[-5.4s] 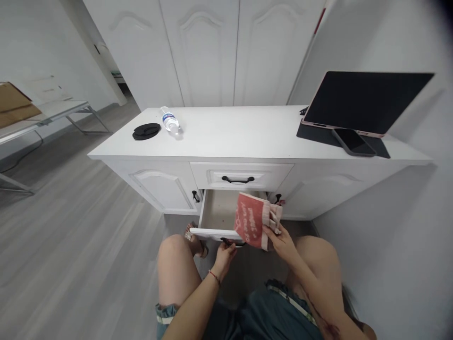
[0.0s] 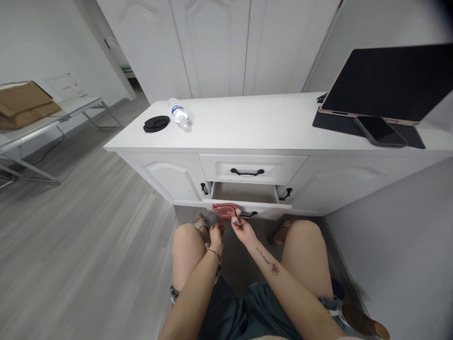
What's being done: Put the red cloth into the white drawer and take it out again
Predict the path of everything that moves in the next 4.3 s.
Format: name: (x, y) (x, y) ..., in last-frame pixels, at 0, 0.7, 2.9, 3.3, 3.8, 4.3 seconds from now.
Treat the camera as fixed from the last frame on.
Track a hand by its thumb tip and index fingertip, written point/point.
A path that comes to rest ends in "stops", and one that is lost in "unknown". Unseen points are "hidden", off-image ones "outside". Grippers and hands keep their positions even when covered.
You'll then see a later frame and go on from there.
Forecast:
red patterned cloth: (226, 212) (264, 215) (259, 233) (264, 253) (254, 270) (265, 258)
white drawer with black handle: (245, 210) (242, 208) (242, 190) stops
right hand: (238, 217)/(237, 209) (276, 219)/(278, 213) (262, 225)/(260, 226) (278, 253)/(275, 244) (264, 262)/(259, 258) (276, 262)/(266, 249)

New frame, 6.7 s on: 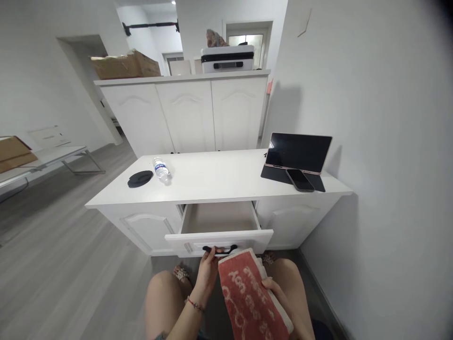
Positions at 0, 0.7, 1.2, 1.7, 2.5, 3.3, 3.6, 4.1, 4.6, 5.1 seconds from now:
red patterned cloth: hidden hidden (265, 234) (240, 234) (201, 240) (211, 214) (226, 211) (235, 217) (230, 236) (219, 245)

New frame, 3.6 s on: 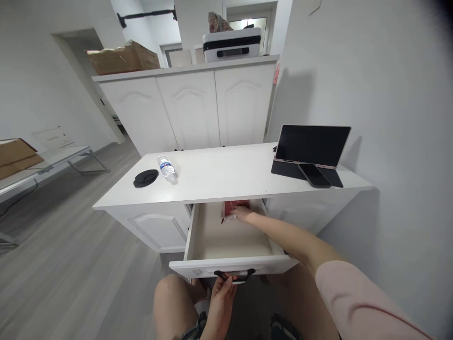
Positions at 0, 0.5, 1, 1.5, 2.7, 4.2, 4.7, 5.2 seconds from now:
red patterned cloth: (235, 209) (244, 215) (242, 235) (231, 244) hidden (240, 228) (206, 233) (221, 237)
white drawer with black handle: (234, 269) (236, 268) (236, 268) (235, 269) (236, 269) (233, 240) stops
left hand: (231, 277)/(226, 277) (231, 276)/(227, 277) (231, 277)/(227, 276) (231, 277)/(227, 276) (232, 275)/(228, 277) (229, 249)/(227, 243) (221, 249)/(226, 246) (221, 255)/(227, 250)
right hand: (237, 214)/(230, 216) (248, 224)/(243, 225) (247, 246)/(245, 248) (236, 255)/(232, 258) unknown

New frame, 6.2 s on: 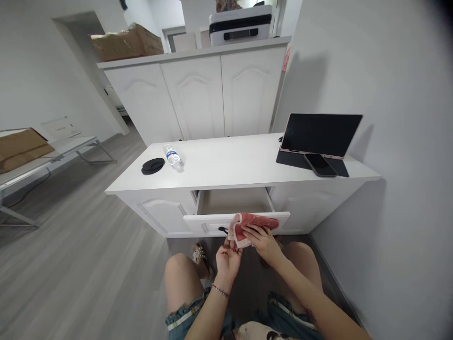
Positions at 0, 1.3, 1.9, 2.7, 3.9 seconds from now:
red patterned cloth: (252, 228) (265, 236) (237, 239) (202, 234) (267, 228)
left hand: (230, 249)/(229, 239) (232, 246)/(229, 237) (221, 252)/(218, 245) (209, 269)/(206, 268) (231, 233)/(229, 235)
right hand: (253, 238)/(241, 233) (258, 235)/(263, 230) (233, 237)/(234, 233) (215, 231)/(207, 226) (279, 236)/(273, 225)

